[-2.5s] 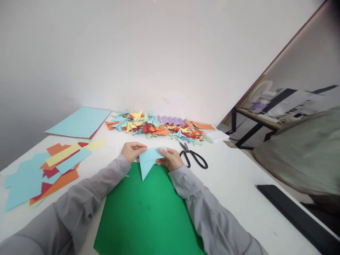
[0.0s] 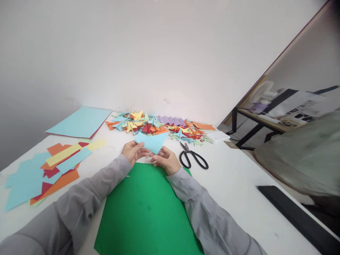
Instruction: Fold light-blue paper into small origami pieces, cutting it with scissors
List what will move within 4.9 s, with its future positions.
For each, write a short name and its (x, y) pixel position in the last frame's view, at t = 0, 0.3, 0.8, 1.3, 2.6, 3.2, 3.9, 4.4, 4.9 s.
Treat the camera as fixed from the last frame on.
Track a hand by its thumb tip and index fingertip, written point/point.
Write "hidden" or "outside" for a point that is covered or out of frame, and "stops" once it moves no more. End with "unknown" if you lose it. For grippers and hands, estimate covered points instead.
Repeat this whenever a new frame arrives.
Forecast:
folded light-blue paper: (152, 142) (158, 145) (158, 147) (159, 147) (161, 145) (157, 150) (154, 148) (150, 143) (152, 148)
left hand: (146, 143)/(142, 146) (153, 151)/(150, 151) (155, 155)/(150, 149) (153, 152)/(151, 150) (153, 155)/(152, 145) (154, 160)/(150, 145) (153, 158)/(149, 145) (149, 153)/(144, 140) (149, 153)/(146, 139)
right hand: (153, 157)/(153, 149) (154, 154)/(156, 154) (154, 154)/(156, 154) (154, 154)/(157, 154) (158, 151)/(162, 151) (153, 160)/(156, 158) (157, 156)/(160, 154) (160, 151)/(163, 144) (161, 152)/(157, 152)

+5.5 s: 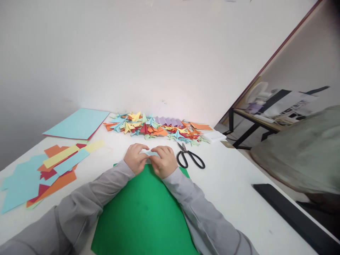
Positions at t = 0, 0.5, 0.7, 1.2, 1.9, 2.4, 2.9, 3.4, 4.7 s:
folded light-blue paper: (150, 153) (146, 148) (148, 150) (150, 152) (150, 152) (149, 153) (149, 152) (153, 150) (146, 147)
left hand: (146, 158)/(149, 159) (140, 153)/(142, 155) (144, 156)/(146, 157) (145, 156)/(144, 159) (147, 158)/(144, 161) (148, 159)/(150, 158) (145, 156)/(147, 156) (137, 148)/(139, 149) (140, 154)/(142, 156)
right hand: (153, 159)/(151, 159) (165, 151)/(164, 153) (152, 158)/(150, 154) (153, 156)/(151, 157) (153, 154)/(150, 149) (151, 156)/(151, 158) (155, 156)/(153, 157) (160, 154)/(157, 154) (162, 152)/(161, 149)

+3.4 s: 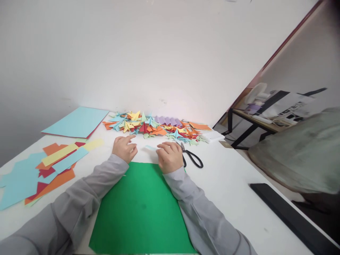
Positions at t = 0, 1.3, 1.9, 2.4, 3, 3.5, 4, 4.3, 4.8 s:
folded light-blue paper: (151, 149) (145, 146) (147, 150) (154, 144) (147, 148) (150, 147) (150, 154) (147, 146) (147, 148)
left hand: (136, 147)/(138, 148) (139, 153)/(140, 154) (145, 158)/(147, 157) (136, 148)/(138, 148) (141, 152)/(143, 153) (146, 157)/(148, 153) (150, 157)/(149, 155) (146, 150)/(143, 149) (148, 153)/(143, 146)
right hand: (159, 153)/(156, 153) (161, 150)/(159, 147) (151, 156)/(148, 156) (163, 149)/(161, 150) (160, 151)/(158, 152) (157, 149)/(161, 142) (159, 147)/(158, 144) (153, 151)/(158, 144) (152, 152)/(153, 147)

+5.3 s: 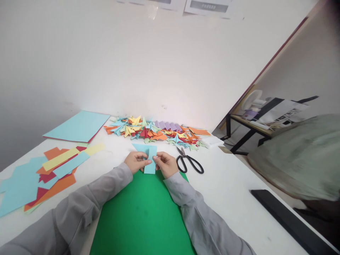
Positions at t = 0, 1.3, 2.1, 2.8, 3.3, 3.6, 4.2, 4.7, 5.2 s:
folded light-blue paper: (149, 157) (138, 149) (138, 149) (132, 140) (131, 138) (131, 139) (137, 142) (135, 142) (133, 141)
black-handled scissors: (186, 159) (184, 163) (184, 158) (160, 157) (158, 159) (155, 165) (154, 163) stops
left hand: (153, 162)/(148, 160) (144, 154)/(138, 156) (144, 153)/(140, 154) (136, 142)/(135, 142) (134, 141)/(134, 140) (135, 141)/(134, 141) (142, 146)/(138, 148) (138, 143)/(127, 139) (143, 145)/(142, 145)
right hand: (153, 157)/(154, 156) (180, 159)/(186, 159) (182, 159)/(187, 150) (162, 148)/(151, 149) (162, 148)/(145, 152) (157, 151)/(140, 158) (155, 151)/(139, 156) (155, 151)/(145, 148) (154, 152)/(144, 147)

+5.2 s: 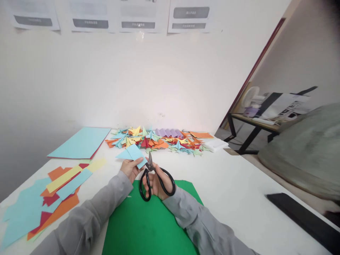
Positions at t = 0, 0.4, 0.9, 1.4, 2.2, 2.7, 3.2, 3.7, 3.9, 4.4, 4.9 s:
right hand: (155, 164)/(145, 160) (157, 162)/(144, 162) (157, 162)/(145, 169) (157, 162)/(144, 169) (158, 162)/(144, 167) (159, 161)/(144, 164) (161, 160)/(145, 162) (159, 162)/(144, 162) (161, 161)/(144, 162) (163, 159)/(144, 160) (160, 162)/(144, 165)

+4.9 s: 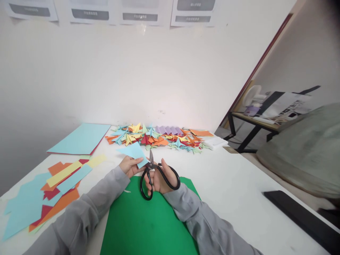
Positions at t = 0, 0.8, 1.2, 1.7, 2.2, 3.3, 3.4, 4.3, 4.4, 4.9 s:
folded light-blue paper: (135, 152) (135, 152) (136, 154) (138, 155) (137, 154) (132, 152) (132, 151) (134, 155) (135, 156) (139, 158)
left hand: (143, 159)/(146, 157) (143, 159)/(145, 157) (138, 154)/(141, 150) (141, 156)/(144, 152) (139, 155)/(144, 151) (134, 153)/(136, 148) (135, 153)/(136, 148) (138, 158)/(140, 152) (140, 159)/(142, 154) (143, 160)/(148, 156)
right hand: (160, 158)/(143, 161) (163, 156)/(147, 168) (162, 157)/(145, 167) (163, 156)/(144, 159) (165, 155)/(144, 156) (169, 154)/(146, 156) (168, 154)/(146, 157) stops

